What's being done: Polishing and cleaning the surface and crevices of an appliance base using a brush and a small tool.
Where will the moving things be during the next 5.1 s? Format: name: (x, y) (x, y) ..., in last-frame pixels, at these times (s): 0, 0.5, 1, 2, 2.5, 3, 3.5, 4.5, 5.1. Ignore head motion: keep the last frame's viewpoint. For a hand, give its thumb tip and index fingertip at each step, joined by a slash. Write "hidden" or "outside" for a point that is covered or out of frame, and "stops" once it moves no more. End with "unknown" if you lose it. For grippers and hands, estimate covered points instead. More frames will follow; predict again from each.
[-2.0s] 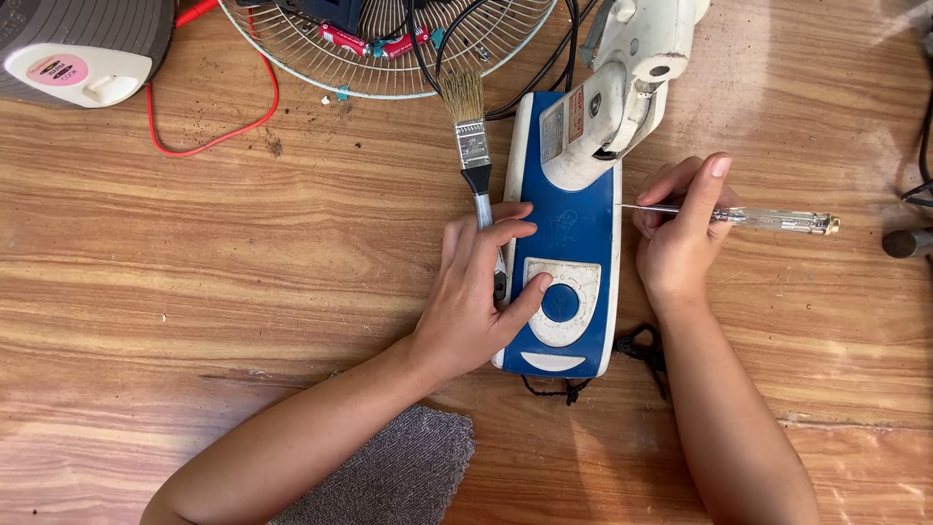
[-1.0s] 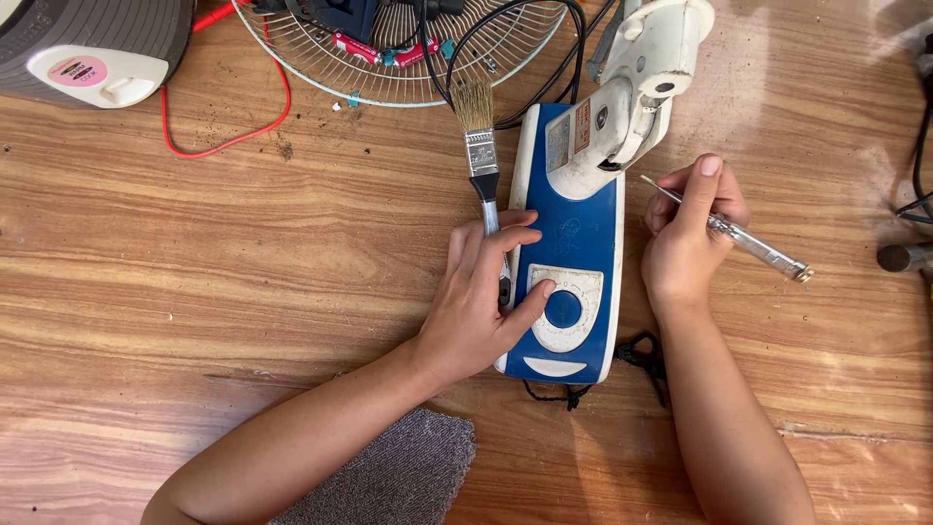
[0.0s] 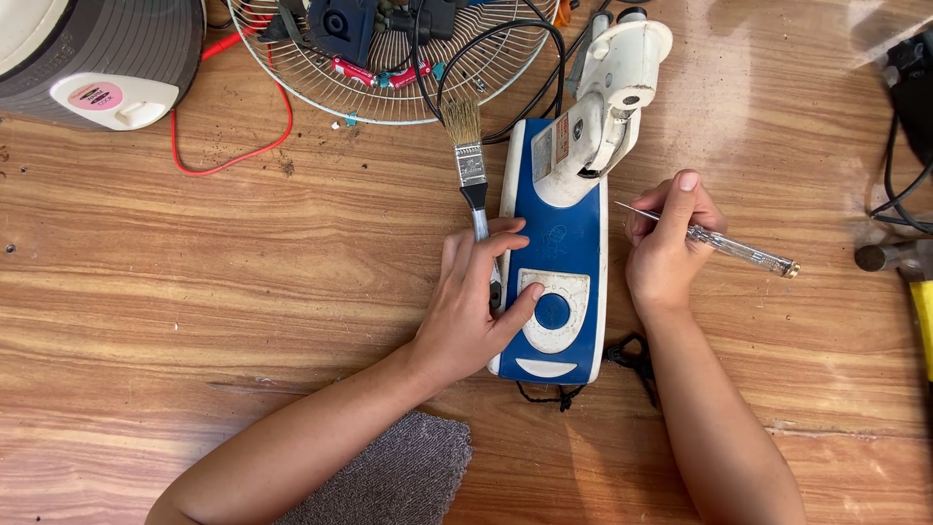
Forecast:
clear-handled tester screwdriver: (714, 239) (713, 237) (713, 237) (728, 224) (647, 196) (695, 168) (750, 180) (840, 234) (746, 346)
right hand: (693, 175)/(638, 208) (687, 171)/(638, 202) (684, 170)/(636, 202) (733, 163)/(733, 140) (567, 227)/(632, 161) (610, 179)/(692, 123) (709, 144)/(720, 145) (771, 184)/(718, 236) (706, 300)/(709, 290)

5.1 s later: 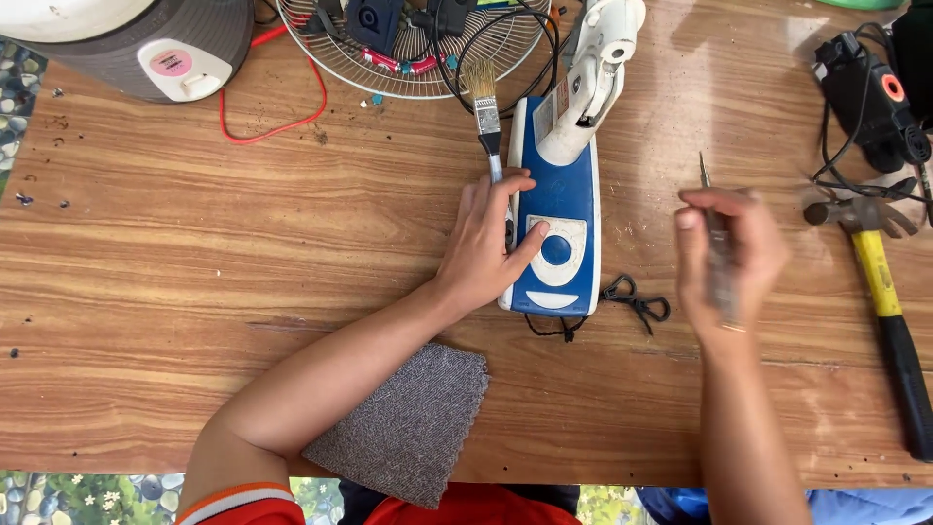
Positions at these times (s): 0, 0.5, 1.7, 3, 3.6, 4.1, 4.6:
clear-handled tester screwdriver: (717, 241) (643, 263) (667, 293) (678, 306) (723, 311) (747, 280) (650, 314)
left hand: (545, 226)/(529, 183) (546, 224)/(534, 182) (545, 232)/(539, 192) stops
right hand: (684, 206)/(686, 202) (603, 254)/(614, 235) (620, 274)/(626, 246) (626, 273)/(627, 300) (667, 257)/(655, 290) (656, 250)/(667, 284) (610, 269)/(599, 290)

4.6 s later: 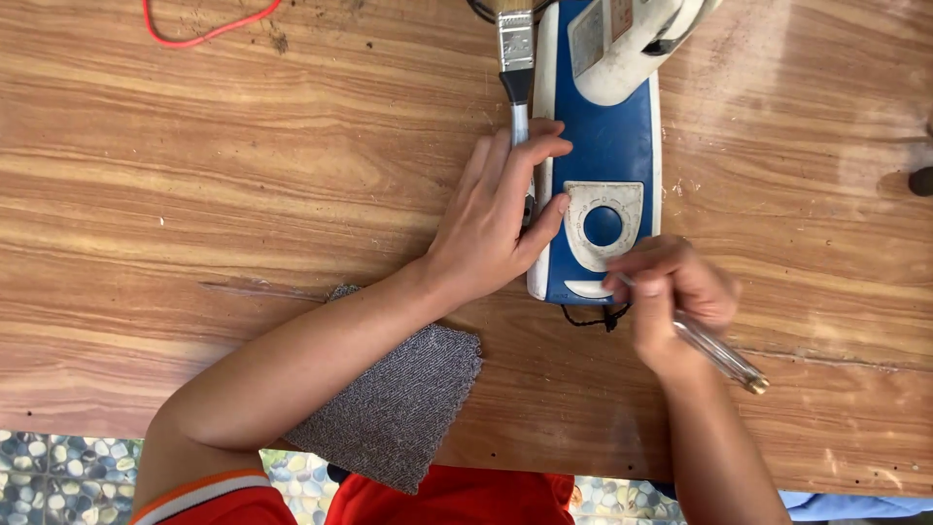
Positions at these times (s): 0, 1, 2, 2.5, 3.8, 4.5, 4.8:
clear-handled tester screwdriver: (692, 331) (666, 314) (659, 316) (667, 313) (713, 306) (681, 295) (672, 299)
right hand: (647, 267)/(627, 286) (625, 250)/(596, 274) (613, 255)/(589, 281) (624, 252)/(595, 272) (684, 247)/(647, 253) (645, 241)/(622, 276) (630, 241)/(611, 274)

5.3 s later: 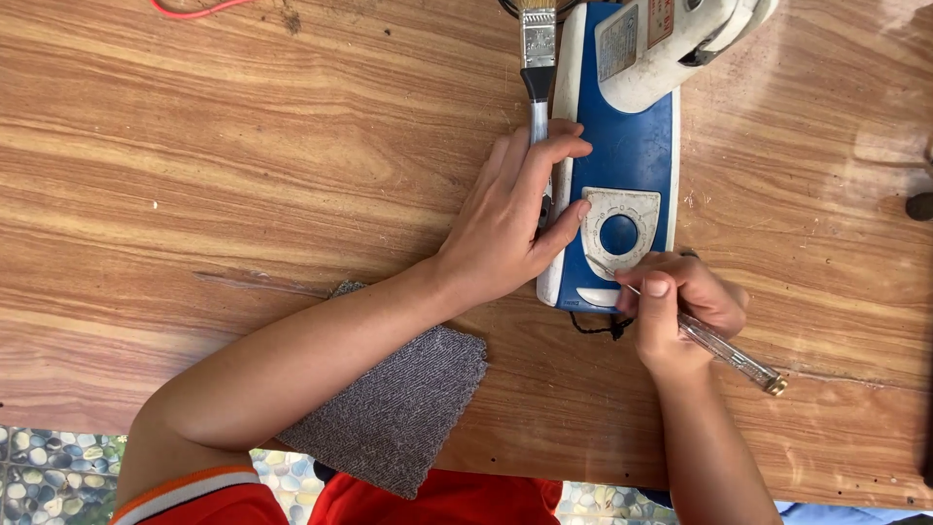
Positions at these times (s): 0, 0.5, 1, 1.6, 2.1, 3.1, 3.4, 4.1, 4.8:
right hand: (654, 274)/(626, 287) (635, 261)/(613, 287) (645, 260)/(618, 278) (658, 263)/(628, 284) (634, 258)/(609, 278) (649, 258)/(620, 276) (633, 260)/(608, 276) (642, 257)/(619, 277) (640, 249)/(614, 269)

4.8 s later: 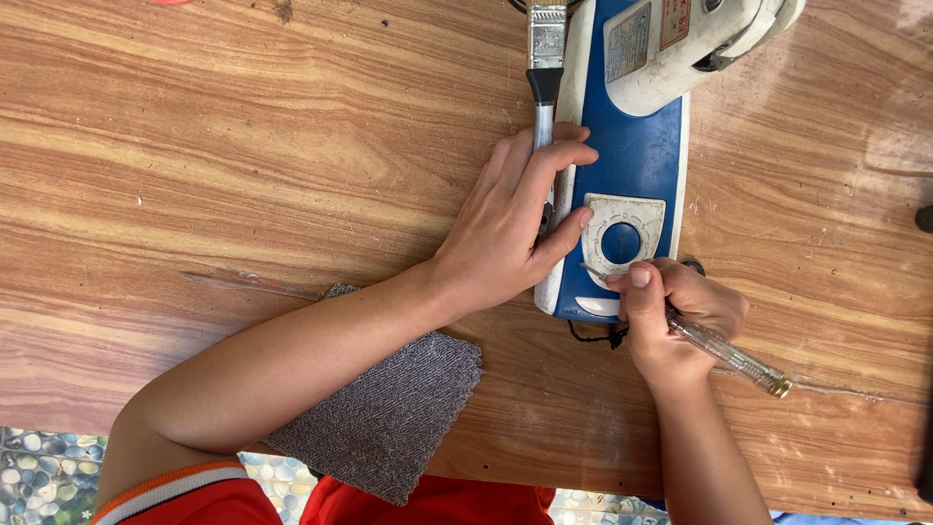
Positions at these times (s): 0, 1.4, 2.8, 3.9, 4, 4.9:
clear-handled tester screwdriver: (688, 328) (721, 337) (750, 318) (679, 343) (679, 339) (789, 349)
right hand: (644, 262)/(616, 279) (697, 294)/(644, 302) (741, 270)/(680, 289) (632, 277)/(606, 294) (629, 276)/(605, 300) (795, 294)/(853, 358)

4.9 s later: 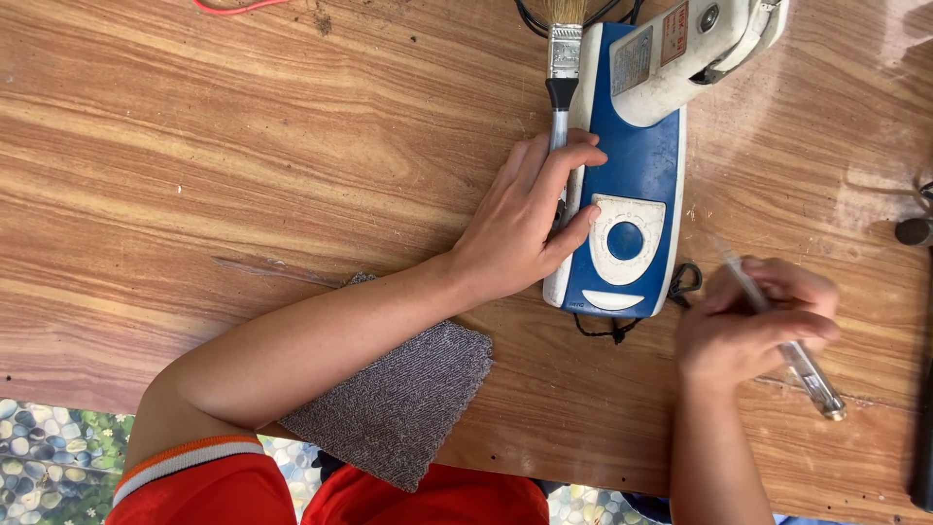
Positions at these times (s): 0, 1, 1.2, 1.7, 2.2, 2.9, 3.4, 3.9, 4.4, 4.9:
blue and white fan base: (636, 150) (636, 150) (637, 155) (651, 166) (674, 162) (712, 153) (870, 158) (831, 161) (675, 192) (715, 248)
paintbrush with grey and black handle: (561, 92) (555, 86) (556, 86) (569, 99) (567, 101) (555, 96) (562, 98) (577, 111) (593, 133) (630, 159)
clear-handled tester screwdriver: (778, 328) (726, 256) (728, 259) (735, 263) (745, 248) (800, 252) (784, 274) (767, 297) (751, 319) (799, 399)
left hand: (596, 207)/(600, 160) (597, 207)/(606, 152) (596, 207)/(607, 153) (602, 226)/(616, 171) (621, 240)/(623, 181) (614, 224)/(612, 170) (612, 222)/(616, 172) (625, 250)/(626, 183) (613, 245)/(611, 188) (638, 289)/(619, 246)
right hand: (784, 283)/(834, 327) (685, 241)/(721, 193) (684, 244)/(720, 192) (691, 246)/(733, 197) (645, 262)/(761, 188) (710, 260)/(790, 210) (882, 292)/(840, 217) (872, 292)/(811, 259) (734, 269)/(717, 252) (798, 366)/(736, 328)

